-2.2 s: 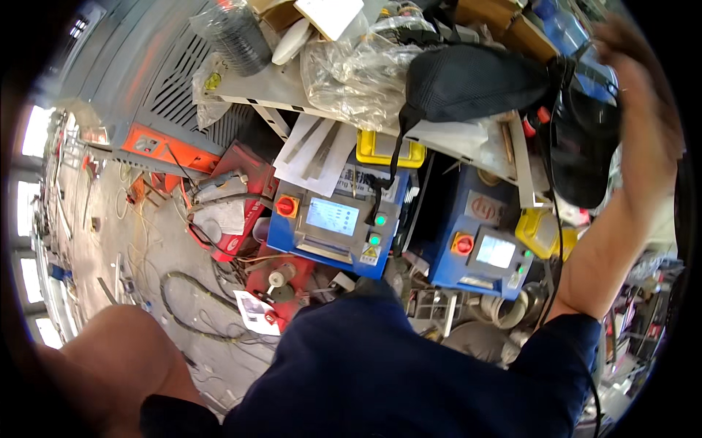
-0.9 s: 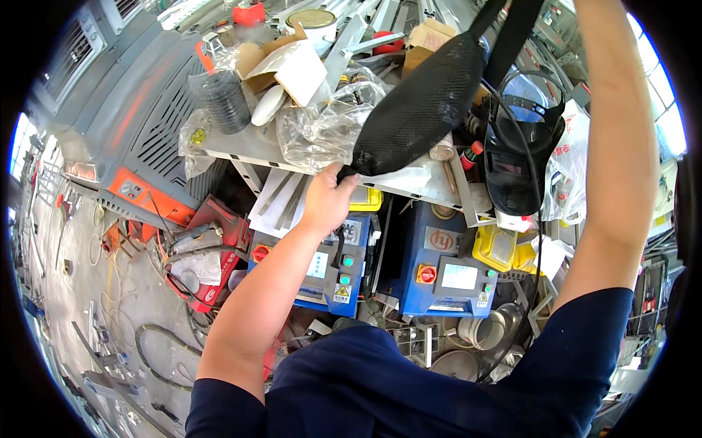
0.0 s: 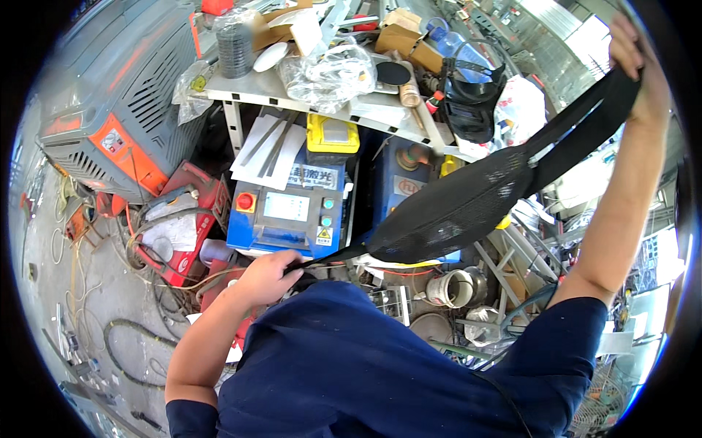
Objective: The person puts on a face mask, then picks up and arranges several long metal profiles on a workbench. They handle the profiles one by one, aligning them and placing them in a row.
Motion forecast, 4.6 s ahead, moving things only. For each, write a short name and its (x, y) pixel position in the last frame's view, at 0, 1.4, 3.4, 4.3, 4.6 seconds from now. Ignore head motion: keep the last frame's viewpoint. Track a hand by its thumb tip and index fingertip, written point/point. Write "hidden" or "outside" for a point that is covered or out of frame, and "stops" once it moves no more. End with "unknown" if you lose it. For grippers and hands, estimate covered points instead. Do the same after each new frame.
black waist bag: (452, 208) (299, 288) (401, 270) (368, 292) (406, 332)
left hand: (302, 274)/(300, 265) (305, 199)/(315, 199) (387, 272)/(399, 192) (245, 406)/(235, 403) (262, 396)/(258, 396)

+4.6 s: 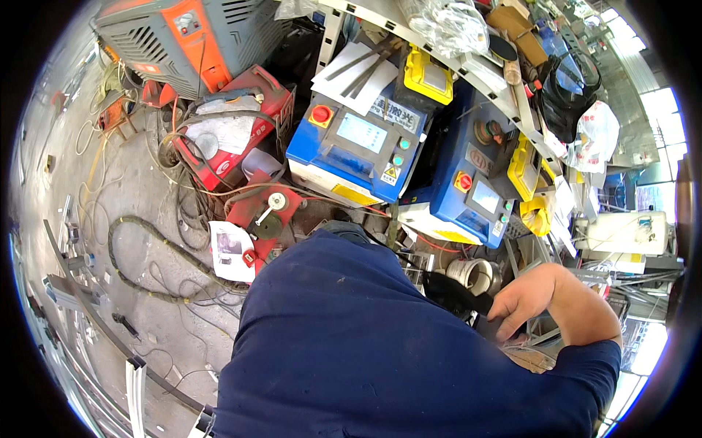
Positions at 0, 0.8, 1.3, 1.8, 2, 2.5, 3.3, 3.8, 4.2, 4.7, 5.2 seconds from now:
left hand: (263, 327)/(258, 326) (326, 339)/(335, 340) (361, 350)/(374, 349) (249, 384)/(265, 387) (243, 342)/(255, 349) (248, 276)/(256, 279) (285, 259)/(286, 250) (295, 255)/(292, 254) (306, 249)/(299, 245) (323, 262)/(317, 262) (323, 263)/(321, 262)
right hand: (497, 340)/(513, 339) (460, 339)/(477, 344) (445, 272)/(460, 283) (440, 215)/(447, 228) (423, 167)/(422, 177) (339, 212)/(340, 216) (344, 228)/(343, 222) (341, 224)/(347, 229) (335, 242)/(332, 236) (346, 252)/(343, 246) (345, 252)/(344, 246)

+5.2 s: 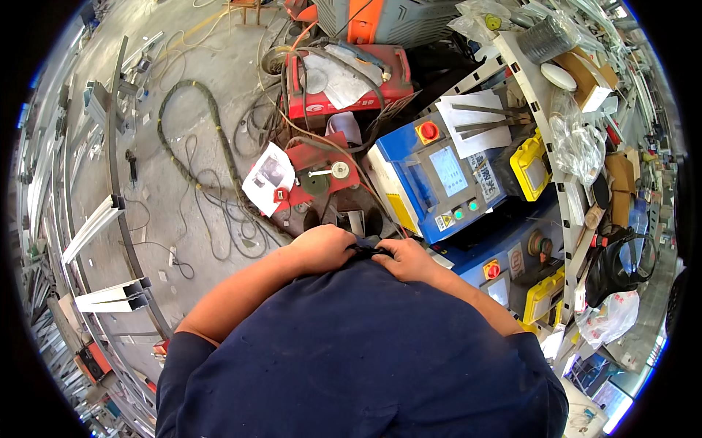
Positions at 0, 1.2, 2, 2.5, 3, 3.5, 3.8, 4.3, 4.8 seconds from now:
left hand: (350, 254)/(347, 251) (286, 266)/(292, 260) (217, 246)/(213, 237) (254, 300)/(251, 300) (259, 330)/(259, 331) (247, 360)/(250, 360) (220, 362)/(226, 362) (241, 370)/(250, 369) (232, 370)/(242, 369)
right hand: (373, 259)/(375, 253) (366, 259)/(358, 248) (396, 240)/(401, 235) (393, 252)/(397, 250) (323, 253)/(325, 247) (269, 265)/(278, 258) (214, 273)/(220, 266) (158, 266)/(161, 261) (160, 312)/(162, 305)

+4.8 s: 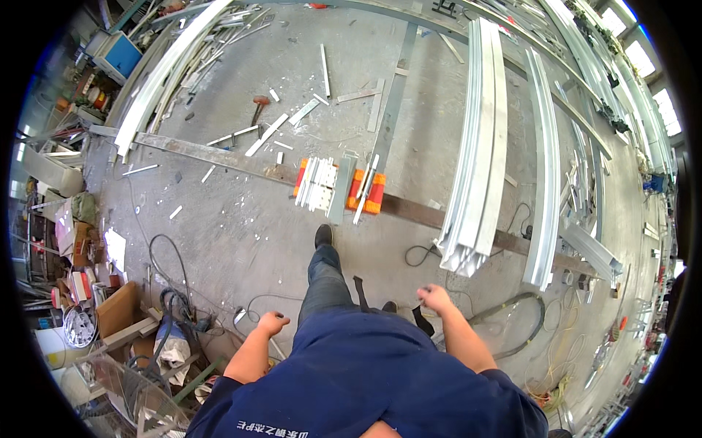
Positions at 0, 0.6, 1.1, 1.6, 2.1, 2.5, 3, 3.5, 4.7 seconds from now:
stack of silver hinges: (316, 184) (316, 184) (316, 190) (317, 177) (324, 177) (310, 182) (296, 188) (306, 190) (356, 267)
left hand: (290, 319)/(282, 317) (294, 205)/(309, 219) (304, 210)/(316, 210) (322, 194)/(301, 186) (332, 190)/(318, 184) (318, 191)/(306, 184) (302, 196)/(296, 190) (314, 194)/(299, 192) (354, 273)/(352, 268)
right hand: (418, 290)/(421, 290) (331, 182)/(339, 171) (319, 180)/(322, 168) (330, 181)/(340, 169) (331, 187)/(336, 193) (342, 184)/(341, 192) (326, 193)/(338, 189) (321, 193)/(326, 199) (439, 213)/(462, 204)

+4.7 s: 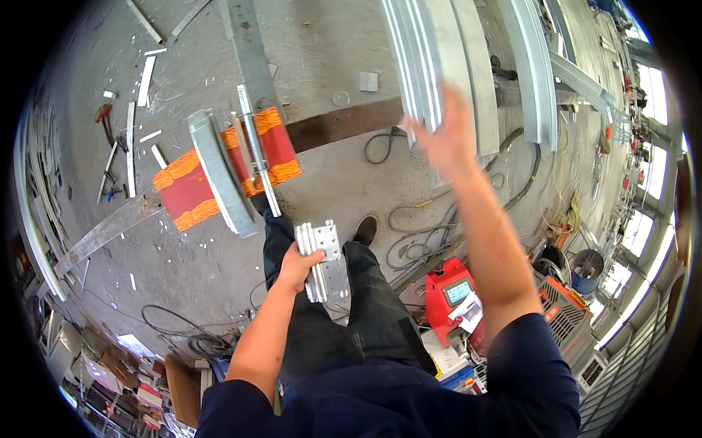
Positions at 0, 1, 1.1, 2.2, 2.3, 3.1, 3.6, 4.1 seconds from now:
stack of silver hinges: (321, 258) (315, 167) stops
steel slide bolt latch: (254, 150) (254, 150) (254, 150) (365, 223) (358, 207) (324, 185) stops
stack of short flat metal plates: (222, 173) (222, 173) (222, 173) (222, 173) (222, 173) (216, 180) (277, 236) (356, 219)
left hand: (323, 254)/(315, 241) (347, 205)/(342, 213) (351, 210)/(346, 217) (378, 223)/(357, 220) (377, 218)/(357, 210) (220, 200)/(228, 209) (275, 280)/(260, 292) (345, 242)/(327, 238)
right hand: (405, 123)/(438, 89) (447, 86)/(484, 60) (447, 87)/(483, 61) (440, 85)/(476, 60) (439, 84)/(476, 59) unknown

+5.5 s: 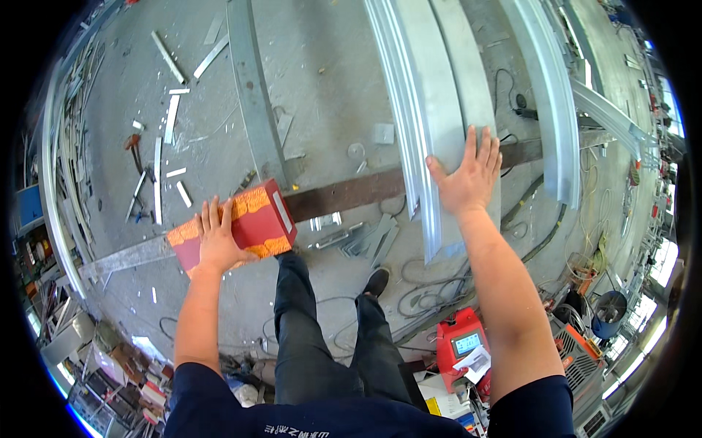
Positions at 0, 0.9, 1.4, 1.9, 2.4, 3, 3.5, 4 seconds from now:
red and orange box: (234, 229) (240, 231) (293, 212) (297, 210) (286, 202) stops
long silver metal profile: (466, 71) (466, 71) (466, 71) (466, 71) (466, 71) outside (500, 10) (482, 20)
left hand: (256, 252)/(228, 197) (180, 244)/(194, 239) (234, 226)/(231, 215) (246, 224)/(230, 208) (423, 103)/(372, 77) (436, 81)/(380, 72) (427, 89)/(378, 73) (417, 88)/(374, 69)
right hand: (435, 159)/(477, 126) (441, 160)/(481, 127) (437, 161)/(479, 129) (429, 165)/(472, 133) (429, 161)/(457, 130) (446, 196)/(471, 162) (527, 168)/(538, 143) (511, 159)/(526, 139)

